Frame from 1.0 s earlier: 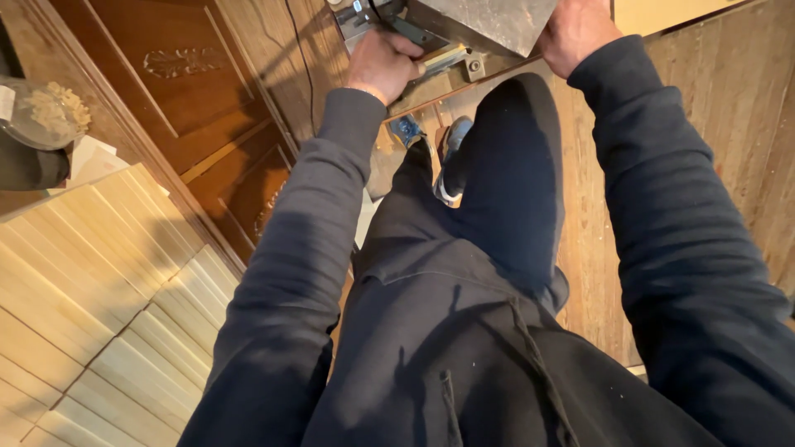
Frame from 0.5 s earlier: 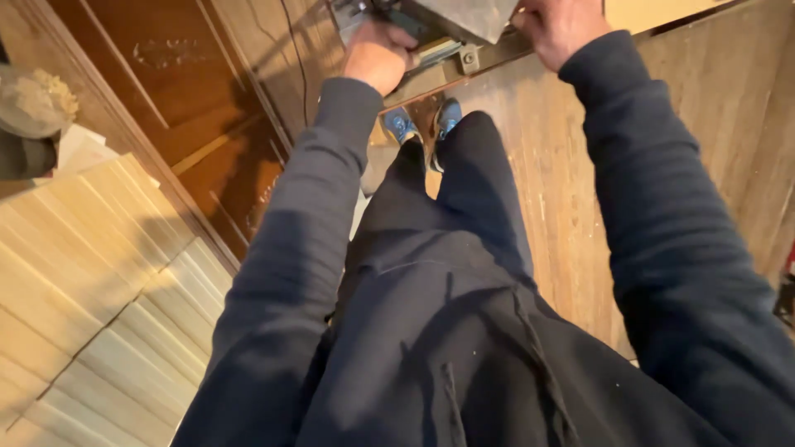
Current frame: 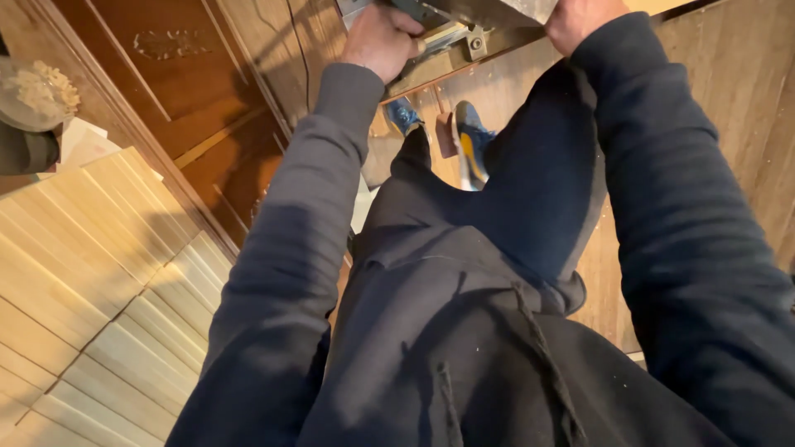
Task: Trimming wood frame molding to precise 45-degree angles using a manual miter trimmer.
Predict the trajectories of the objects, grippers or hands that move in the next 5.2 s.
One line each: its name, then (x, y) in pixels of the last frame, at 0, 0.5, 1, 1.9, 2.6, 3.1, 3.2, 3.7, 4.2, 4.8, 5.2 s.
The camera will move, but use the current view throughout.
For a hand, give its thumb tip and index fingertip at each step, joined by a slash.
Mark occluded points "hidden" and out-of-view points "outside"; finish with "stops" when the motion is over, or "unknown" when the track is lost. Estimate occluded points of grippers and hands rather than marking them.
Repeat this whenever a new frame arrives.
short pale wood molding strip: (442, 37) (442, 42) (451, 65) (451, 58) (448, 50) (445, 53) (441, 55) (446, 51) (447, 50) (444, 52) (422, 58)
triangular metal miter trimmer blade head: (497, 9) outside (535, 3) outside stops
left hand: (419, 51)/(417, 32) (420, 55)/(421, 40) (429, 66)/(430, 52) (430, 59)/(434, 45) (432, 58)/(432, 42) (434, 58)/(433, 44) (436, 58)/(434, 43) (432, 61)/(429, 43) (431, 60)/(429, 44) (432, 62)/(432, 42) (397, 54)/(394, 34)
right hand: (564, 23)/(566, 24) (536, 26)/(529, 3) outside (513, 55)/(515, 29) (482, 56)/(481, 59) (466, 115)/(462, 54) (456, 111)/(457, 45) (464, 66)/(468, 60) (469, 66)/(469, 60) (441, 91)/(455, 33) (444, 88)/(454, 26)

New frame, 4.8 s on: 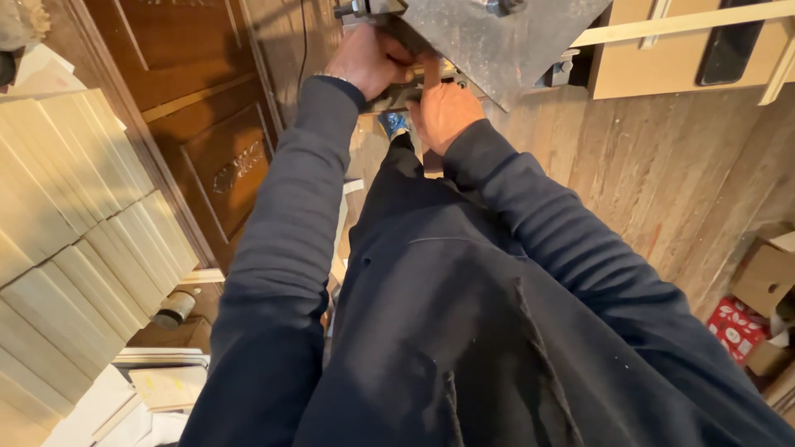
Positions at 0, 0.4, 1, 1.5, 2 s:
short pale wood molding strip: (419, 70) (397, 70) (366, 74) (364, 75) (386, 77)
left hand: (406, 77)/(409, 57) (372, 62)/(372, 42) (320, 92)/(306, 75) (311, 88)/(308, 75) (351, 70)/(357, 58)

